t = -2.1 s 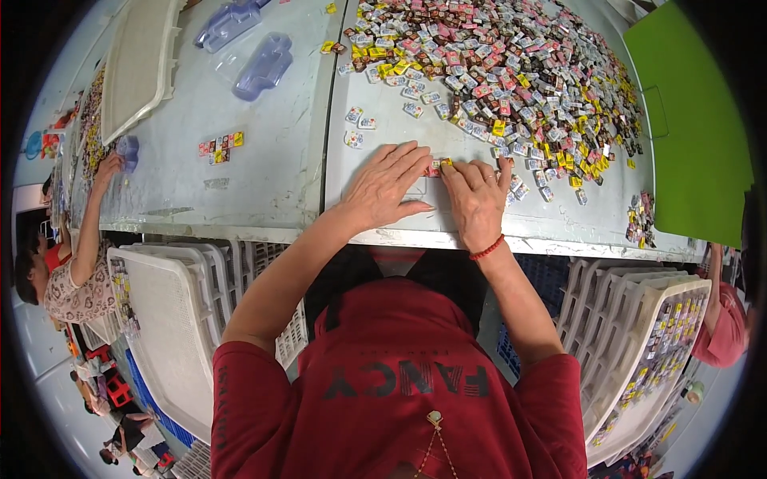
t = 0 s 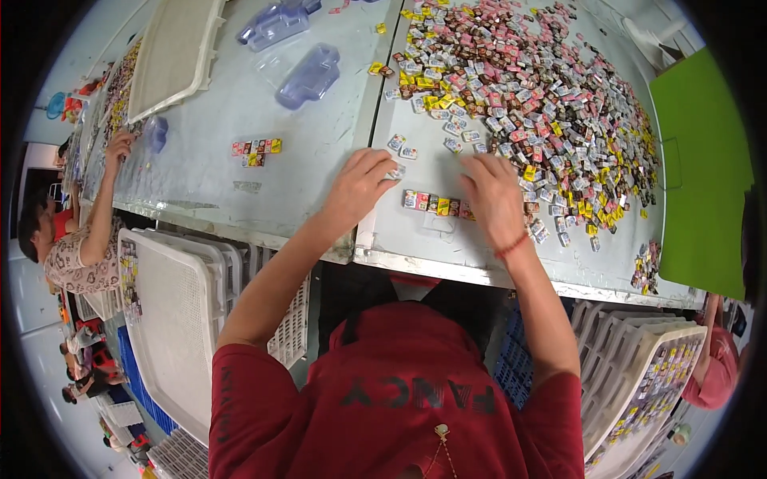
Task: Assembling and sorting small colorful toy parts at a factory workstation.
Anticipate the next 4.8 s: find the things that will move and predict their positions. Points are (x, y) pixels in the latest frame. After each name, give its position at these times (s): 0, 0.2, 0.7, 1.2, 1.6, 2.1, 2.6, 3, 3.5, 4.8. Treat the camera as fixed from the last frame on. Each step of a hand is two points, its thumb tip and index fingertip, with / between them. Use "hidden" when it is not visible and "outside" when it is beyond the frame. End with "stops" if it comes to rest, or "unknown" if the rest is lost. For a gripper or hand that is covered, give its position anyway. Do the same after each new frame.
left hand: (392, 183)/(395, 166) (397, 181)/(400, 167) (415, 175)/(417, 166) (437, 181)/(445, 172) (395, 157)/(400, 149) (368, 145)/(368, 129) (403, 158)/(412, 142) (419, 166)/(425, 147) (410, 173)/(416, 154) (403, 102)/(404, 88)
right hand: (467, 179)/(465, 161) (419, 158)/(416, 145) (439, 176)/(441, 161) (627, 221)/(628, 220) (647, 223)/(652, 222) (611, 205)/(619, 199) (605, 204)/(610, 198) (570, 191)/(576, 178) (429, 166)/(425, 146) (450, 152)/(449, 141)

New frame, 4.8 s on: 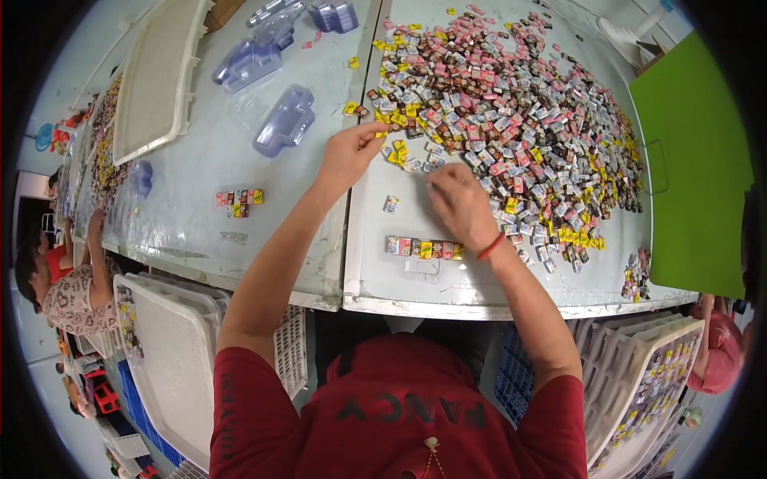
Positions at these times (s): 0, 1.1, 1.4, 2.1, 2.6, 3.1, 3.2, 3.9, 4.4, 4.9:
yellow miniature carton: (381, 132) (385, 226) (421, 264) (418, 256) (413, 255) stops
dark brown miniature carton: hidden (439, 217) (431, 266) (431, 261) (427, 264) (428, 257) (428, 257) stops
left hand: (383, 142)/(383, 126) (383, 230)/(379, 215) (417, 272)/(418, 260) (410, 274)/(416, 262) (419, 272)/(424, 261) (418, 269)/(422, 264) (417, 269)/(420, 263) (420, 290)/(427, 252) (381, 238)/(381, 224) (381, 224)/(378, 211)
right hand: (432, 192)/(431, 181) (441, 222)/(441, 208) (440, 274)/(436, 260) (443, 274)/(445, 257) (445, 276)/(446, 261) (440, 268)/(439, 259) (438, 270)/(437, 262) (460, 268)/(463, 252) (474, 239)/(480, 221) (467, 243)/(469, 229)

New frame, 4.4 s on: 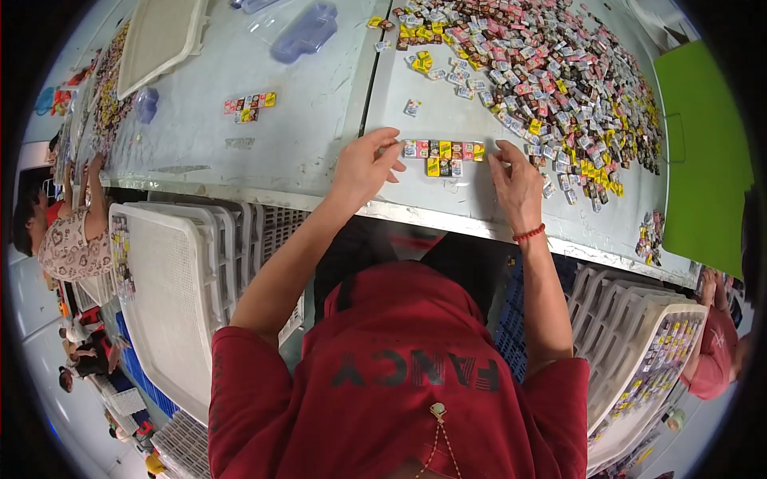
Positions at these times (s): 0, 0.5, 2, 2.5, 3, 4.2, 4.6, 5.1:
clear plastic blister tray: (443, 154) (443, 156) (249, 103) stops
clear plastic blister tray: hidden hidden hidden (280, 25) (389, 72) (448, 152) stops
white miniature carton: hidden hidden hidden hidden hidden hidden (439, 162) (424, 149)
left hand: (396, 145)/(396, 134) (397, 132)/(395, 123) (320, 34)/(316, 36) (309, 29)/(301, 33) (381, 74)/(383, 67) (496, 210)/(502, 199) (430, 170)/(429, 157) (410, 166)/(413, 158)
right hand: (493, 159)/(500, 143) (486, 163)/(487, 152) (378, 189)/(378, 176) (412, 213)/(411, 200) (527, 199)/(545, 179) (527, 207)/(537, 194) (454, 159)/(448, 140) (445, 165)/(438, 154)

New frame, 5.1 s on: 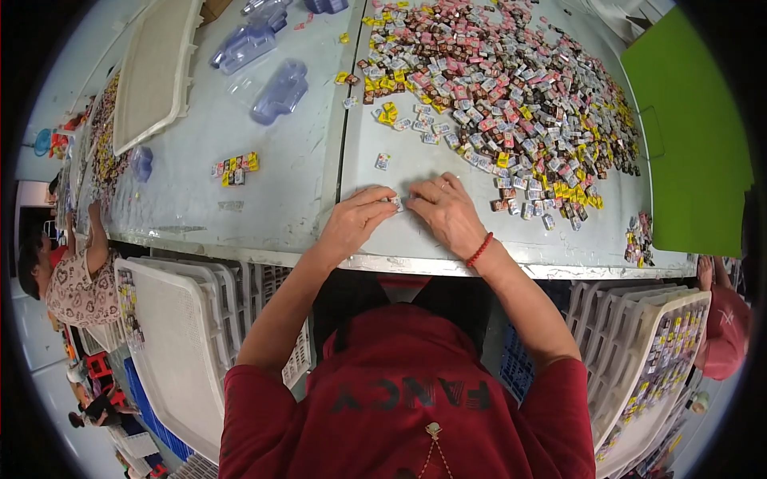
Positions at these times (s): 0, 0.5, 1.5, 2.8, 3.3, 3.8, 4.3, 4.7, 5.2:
pink miniature carton: hidden hidden (425, 102) (415, 193) stops
pink miniature carton: hidden hidden (460, 112) (427, 193) stops
brown miniature carton: hidden hidden hidden hidden hidden (410, 108) (421, 191) (437, 188) (436, 192)
pink miniature carton: hidden hidden hidden hidden hidden hidden hidden (470, 212) (447, 195)
left hand: (388, 215)/(391, 207) (393, 203)/(395, 194) (431, 111)/(424, 102) (419, 170)/(422, 157) (434, 114)/(436, 102) (411, 114)/(410, 109) (423, 198)/(419, 185) (431, 206)/(432, 194) (425, 204)/(429, 194)
right hand: (422, 210)/(413, 200) (422, 211)/(421, 199) (469, 123)/(465, 116) (467, 167)/(470, 153) (472, 105)/(479, 95) (470, 85)/(475, 84) (469, 211)/(471, 200) (468, 228)/(471, 215) (449, 202)/(452, 193)

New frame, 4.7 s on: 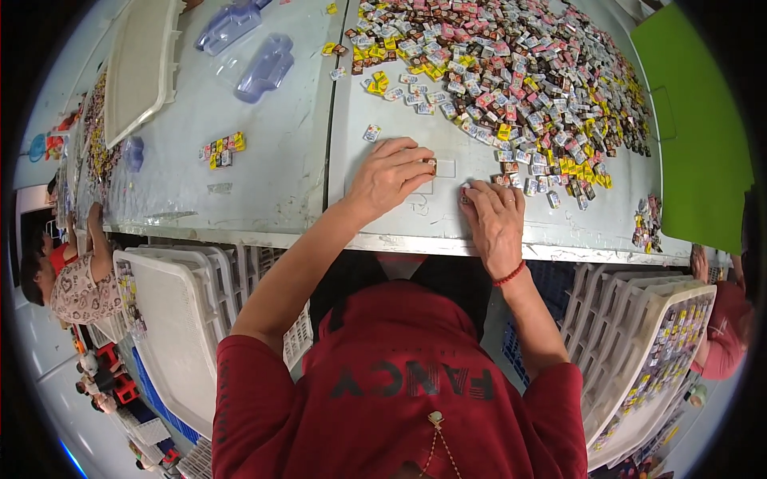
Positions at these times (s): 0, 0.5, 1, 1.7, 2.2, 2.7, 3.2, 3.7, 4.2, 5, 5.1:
pink miniature carton: (466, 188) (441, 169) (444, 165) stops
yellow miniature carton: hidden hidden hidden hidden hidden hidden hidden (484, 168) (472, 170) (454, 173) (452, 174)
left hand: (426, 180)/(426, 167) (420, 178)/(423, 168) (422, 182)/(424, 168) (407, 198)/(406, 156) (403, 190)/(403, 148) (388, 124)/(387, 107) (380, 88)/(379, 81) (446, 166)/(448, 153) (438, 175)/(440, 164) stops
right hand: (466, 204)/(470, 190) (445, 175)/(448, 166) (446, 179)/(450, 166) (516, 110)/(518, 101) (462, 187)/(470, 172) (484, 165)/(488, 152) (482, 169)/(484, 154) (484, 166)/(483, 154) (457, 167)/(460, 162) stops

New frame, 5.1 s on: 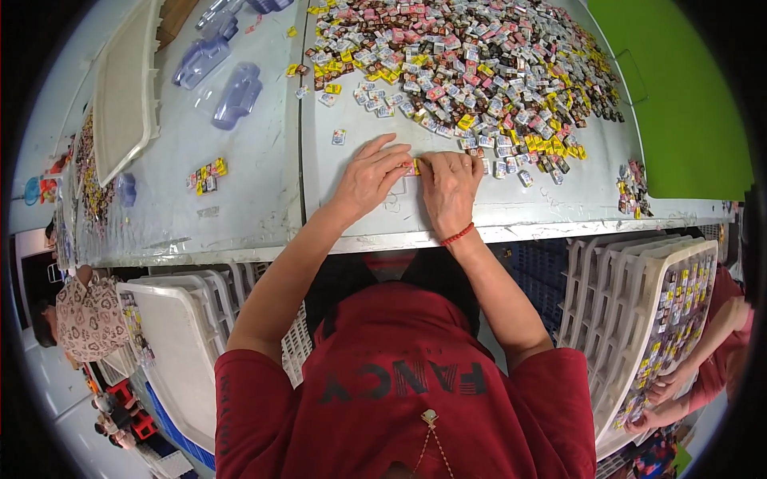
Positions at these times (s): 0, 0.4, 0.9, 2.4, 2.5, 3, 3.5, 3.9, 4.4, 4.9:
clear plastic blister tray: (398, 175) (383, 166) stops
yellow miniature carton: (415, 166) (411, 148) stops
pink miniature carton: (438, 189) (438, 189) hidden hidden (470, 179) (451, 180) hidden hidden hidden hidden
left hand: (403, 170)/(405, 159) (423, 193)/(424, 182) (442, 195)/(447, 183) (475, 179)/(482, 167) (467, 185)/(475, 173) (449, 188)/(461, 172) (458, 193)/(469, 174) (461, 204)/(469, 195) (392, 187)/(392, 175) (396, 199)/(395, 180)
right hand: (425, 162)/(427, 159) (513, 170)/(516, 159) (475, 185)/(479, 170) (494, 200)/(497, 184) (495, 202)/(499, 186) (488, 208)/(495, 188) (475, 200)/(486, 180) (486, 195)/(488, 178) (413, 176)/(406, 164) (412, 193)/(406, 181)

